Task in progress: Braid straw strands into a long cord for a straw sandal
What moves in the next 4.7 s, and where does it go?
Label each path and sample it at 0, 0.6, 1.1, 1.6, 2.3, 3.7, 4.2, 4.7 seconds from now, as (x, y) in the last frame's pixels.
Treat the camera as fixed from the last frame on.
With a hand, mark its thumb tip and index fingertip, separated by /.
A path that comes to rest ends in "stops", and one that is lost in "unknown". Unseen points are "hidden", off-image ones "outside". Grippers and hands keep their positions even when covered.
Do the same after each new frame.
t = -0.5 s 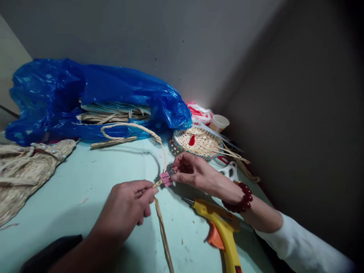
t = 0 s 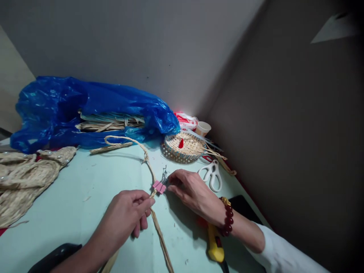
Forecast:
braided straw cord: (153, 194) (156, 208) (155, 209) (158, 207) (161, 211) (159, 205) (160, 210) (159, 213)
left hand: (156, 198)/(151, 213) (159, 219)/(160, 215) (155, 218)/(155, 210) (156, 222)/(156, 234) (158, 230)/(159, 227) (158, 213)/(154, 223) (167, 221)/(158, 228) (163, 223)/(158, 228)
right hand: (171, 186)/(170, 184) (158, 210)/(155, 224) (161, 215)/(158, 234) (163, 215)/(160, 230) (165, 216)/(159, 231) unknown

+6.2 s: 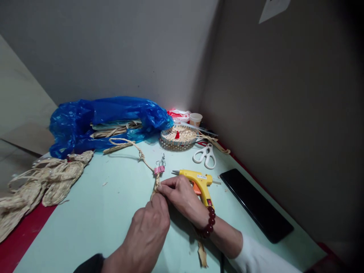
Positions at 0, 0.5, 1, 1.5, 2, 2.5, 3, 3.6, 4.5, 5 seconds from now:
braided straw cord: (158, 181) (159, 183) (161, 185) (160, 184) (155, 184) (156, 184) (157, 184) (159, 184) (161, 189) (159, 186)
left hand: (151, 213)/(161, 204) (160, 191)/(158, 192) (162, 187)/(160, 195) (161, 188)/(159, 195) (159, 193)/(156, 194) (159, 195)/(159, 192) (150, 191)/(155, 201) (157, 233)/(171, 210) (165, 192)/(158, 204) (162, 193)/(163, 204)
right hand: (162, 188)/(167, 201) (163, 189)/(160, 199) (166, 191)/(169, 204) (169, 194)/(169, 203) (158, 213)/(154, 207) (158, 189)/(160, 200) (160, 192)/(161, 199) (161, 195)/(160, 203) (170, 196)/(170, 208) (163, 226)/(154, 220)

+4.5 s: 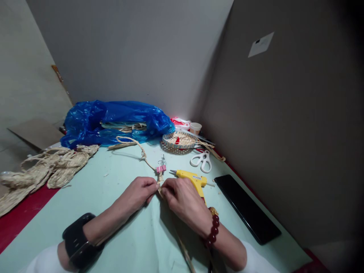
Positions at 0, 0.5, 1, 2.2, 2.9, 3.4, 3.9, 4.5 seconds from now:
left hand: (162, 185)/(155, 196) (159, 185)/(159, 196) (160, 188)/(157, 194) (142, 227)/(164, 199) (157, 194)/(158, 194) (159, 184)/(155, 189) (159, 190)/(153, 194) (159, 190)/(152, 199)
right hand: (167, 189)/(166, 200) (157, 216)/(150, 211) (157, 191)/(155, 198) (160, 190)/(164, 202) (156, 188)/(156, 202) (163, 191)/(160, 202) (165, 192)/(169, 205) (155, 209)/(152, 205)

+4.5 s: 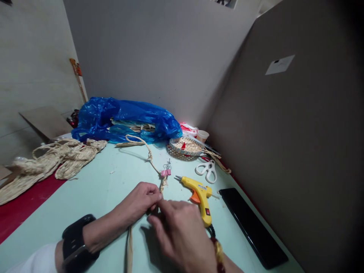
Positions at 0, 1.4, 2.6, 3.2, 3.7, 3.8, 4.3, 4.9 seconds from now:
left hand: (165, 195)/(157, 204) (168, 212)/(164, 225) (163, 197)/(156, 202) (163, 200)/(155, 207) (166, 200)/(158, 208) (164, 201)/(159, 210) (159, 197)/(155, 214) (152, 227)/(163, 221)
right hand: (161, 215)/(157, 209) (165, 199)/(162, 210) (169, 206)/(165, 214) (154, 225)/(151, 210) (159, 199)/(157, 208) (157, 200)/(158, 213) (164, 197)/(162, 215) (165, 200)/(171, 214)

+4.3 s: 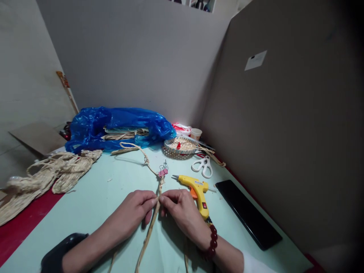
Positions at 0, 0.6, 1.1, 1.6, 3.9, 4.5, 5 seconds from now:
left hand: (157, 198)/(154, 215) (153, 227)/(164, 221) (165, 200)/(162, 201) (160, 201)/(153, 208) unknown
right hand: (161, 197)/(161, 215) (163, 201)/(169, 213) (161, 197)/(156, 212) (169, 203)/(172, 217) (154, 201)/(161, 188) (162, 203)/(163, 186) (165, 197)/(168, 182)

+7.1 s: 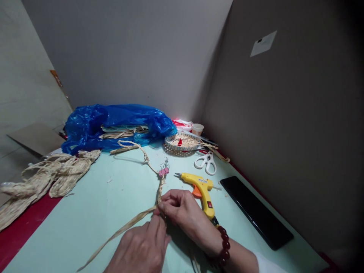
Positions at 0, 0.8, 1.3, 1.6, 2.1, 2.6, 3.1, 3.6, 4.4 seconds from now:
left hand: (160, 237)/(167, 230) (163, 206)/(154, 216) (162, 207)/(157, 221) (161, 208)/(153, 218) (158, 212)/(155, 228) (146, 248)/(163, 222) (158, 202)/(156, 213) (162, 210)/(152, 224) (161, 214)/(150, 227)
right hand: (158, 204)/(159, 211) (167, 210)/(176, 224) (150, 252)/(152, 250) (160, 204)/(160, 209) (159, 207)/(161, 220) (159, 209)/(160, 221) (159, 213)/(158, 216) (164, 213)/(163, 208) (149, 233)/(156, 240)

